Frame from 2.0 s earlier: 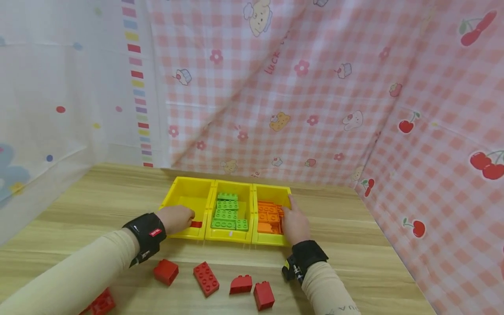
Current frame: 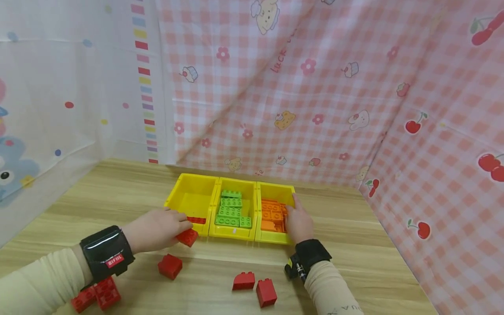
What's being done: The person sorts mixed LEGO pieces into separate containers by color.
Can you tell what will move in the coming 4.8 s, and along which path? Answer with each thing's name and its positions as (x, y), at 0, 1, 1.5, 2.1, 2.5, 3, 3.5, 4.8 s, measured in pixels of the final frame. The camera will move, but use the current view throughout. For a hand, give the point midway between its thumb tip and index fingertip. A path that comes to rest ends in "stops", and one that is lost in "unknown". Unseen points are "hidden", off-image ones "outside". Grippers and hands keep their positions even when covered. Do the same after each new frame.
flat red 2x4 brick: (187, 236) (202, 211) (203, 214) (198, 213) stops
flat red 2x4 brick: (106, 291) (106, 291) (106, 291) (106, 291) (106, 291) (106, 291) (120, 288) (204, 199)
left hand: (187, 232) (199, 208) (201, 213) (196, 213) (155, 238) (111, 274) (125, 281) (199, 196)

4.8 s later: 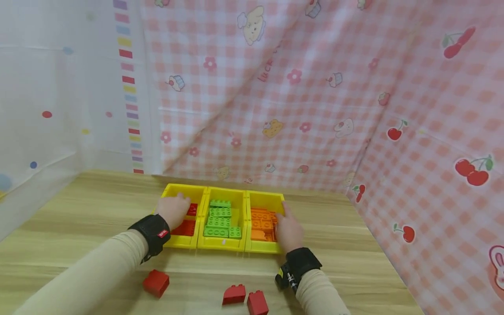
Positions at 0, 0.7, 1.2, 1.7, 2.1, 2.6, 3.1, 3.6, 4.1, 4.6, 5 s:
small flat red brick: outside outside outside outside outside outside (77, 311) (152, 231) (167, 226) (168, 231) (166, 231)
left hand: (187, 206) (190, 215) (188, 215) (154, 230) (109, 271) outside (100, 302) (158, 230) (172, 221) (170, 228) (169, 226)

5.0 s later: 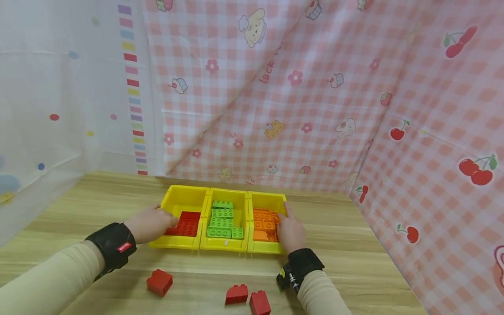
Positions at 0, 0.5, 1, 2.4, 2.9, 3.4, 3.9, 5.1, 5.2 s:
curved red brick: (237, 294) (237, 294) (237, 294) (173, 221) stops
left hand: (172, 227) (183, 265) (234, 279) (183, 217) (178, 210) (178, 212) (181, 210) (163, 274) (163, 275)

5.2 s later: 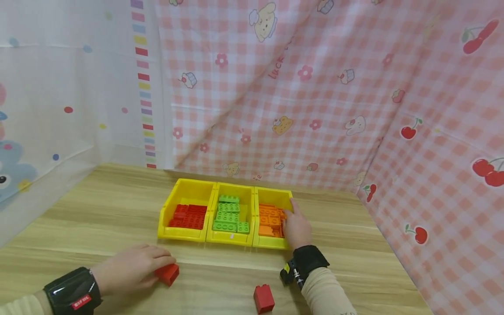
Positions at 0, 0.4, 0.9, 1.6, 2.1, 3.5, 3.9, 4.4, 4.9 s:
tall red square brick: (168, 272) (174, 254) (193, 208) (207, 199) stops
tall red square brick: (264, 298) (264, 298) (264, 298) (264, 298) (264, 298) (264, 298) (263, 301) (228, 264) (182, 217)
left hand: (171, 266) (177, 251) (197, 206) (210, 193) (210, 197) (258, 274) (265, 288) (231, 261) (188, 217)

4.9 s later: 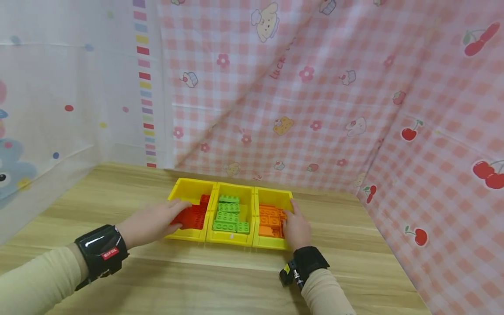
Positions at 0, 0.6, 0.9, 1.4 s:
tall red square brick: (183, 216) (194, 195) (198, 199) (199, 201)
left hand: (189, 217) (196, 194) (200, 197) (200, 199)

